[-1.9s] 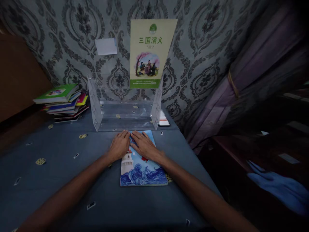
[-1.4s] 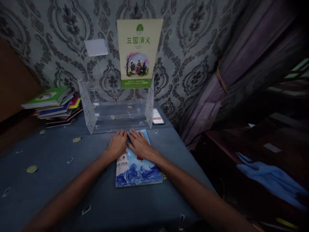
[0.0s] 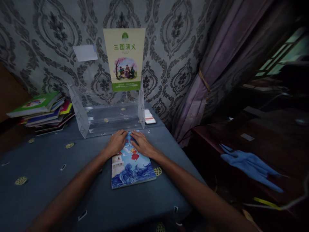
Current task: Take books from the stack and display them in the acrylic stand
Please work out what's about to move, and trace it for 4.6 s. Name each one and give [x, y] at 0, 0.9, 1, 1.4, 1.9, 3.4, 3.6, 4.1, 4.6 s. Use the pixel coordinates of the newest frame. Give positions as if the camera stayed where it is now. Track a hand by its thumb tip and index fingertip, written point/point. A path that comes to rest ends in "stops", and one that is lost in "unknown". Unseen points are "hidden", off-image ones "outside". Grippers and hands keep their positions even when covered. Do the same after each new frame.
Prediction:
left hand: [125, 138]/[129, 134] [136, 137]/[142, 133] [137, 137]/[142, 133] [137, 138]/[142, 134] [137, 139]/[142, 136] [138, 147]/[145, 145] [138, 148]/[145, 145] [138, 148]/[146, 147] [138, 149]/[147, 147]
right hand: [131, 142]/[128, 135] [139, 146]/[136, 138] [140, 146]/[136, 138] [140, 147]/[136, 139] [141, 147]/[137, 141] [145, 153]/[139, 152] [145, 154]/[139, 152] [146, 155]/[140, 156] [146, 156]/[140, 157]

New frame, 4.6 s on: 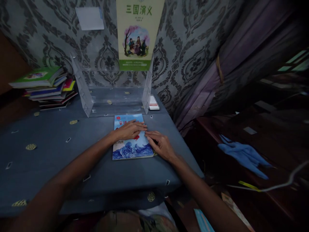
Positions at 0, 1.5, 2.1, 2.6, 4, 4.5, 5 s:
left hand: [140, 131]/[149, 130] [142, 139]/[150, 139] [142, 144]/[151, 144] [144, 146]/[152, 147] [142, 154]/[154, 156] [149, 171]/[155, 155] [153, 187]/[150, 155]
right hand: [147, 137]/[141, 138] [151, 150]/[144, 147] [153, 154]/[146, 152] [153, 156]/[147, 155] [155, 164]/[149, 164] stops

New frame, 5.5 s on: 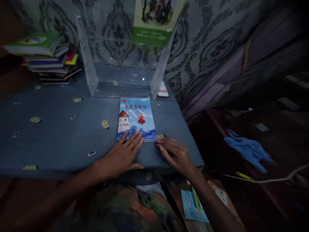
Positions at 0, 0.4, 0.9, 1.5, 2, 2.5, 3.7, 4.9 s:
left hand: [144, 168]/[144, 140] [129, 167]/[130, 139] [129, 167]/[127, 141] [130, 167]/[128, 143] [129, 166]/[128, 142] [129, 167]/[128, 141] [127, 141]/[127, 123] [127, 103]/[127, 102]
right hand: [160, 147]/[155, 149] [160, 146]/[155, 149] [129, 157]/[121, 140] [119, 141]/[113, 128] [117, 120]/[113, 111] [118, 112]/[115, 103] [144, 108]/[142, 101] [146, 107]/[143, 102]

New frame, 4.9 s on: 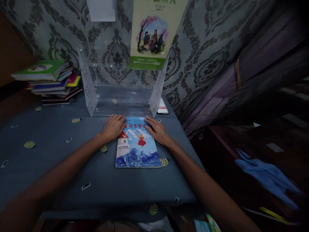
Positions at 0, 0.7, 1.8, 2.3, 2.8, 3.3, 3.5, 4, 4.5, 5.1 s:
left hand: [125, 122]/[126, 121] [125, 123]/[126, 121] [142, 123]/[149, 122] [142, 124]/[149, 121] [143, 129]/[152, 128] [149, 145]/[158, 144] [152, 155]/[162, 154] [151, 172]/[165, 172] [152, 170]/[155, 166] [127, 137]/[124, 124]
right hand: [145, 126]/[142, 120] [146, 139]/[144, 128] [155, 166]/[149, 151] [157, 166]/[150, 160] [157, 166]/[151, 162] [157, 165]/[157, 149] [157, 165]/[161, 145] [153, 174]/[152, 152] [154, 159]/[147, 147] [139, 140]/[140, 128]

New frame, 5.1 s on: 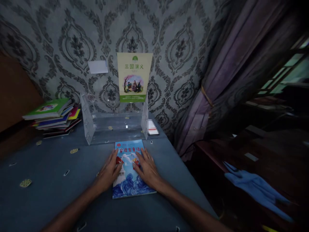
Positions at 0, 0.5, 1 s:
left hand: [122, 163]/[118, 149] [122, 150]/[122, 150] [127, 144]/[125, 148]
right hand: [134, 164]/[134, 152] [134, 166]/[134, 153] [139, 156]/[143, 148]

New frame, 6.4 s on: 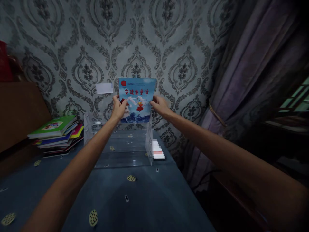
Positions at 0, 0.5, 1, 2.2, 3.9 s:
right hand: [149, 102]/[148, 98] [148, 101]/[147, 104] stops

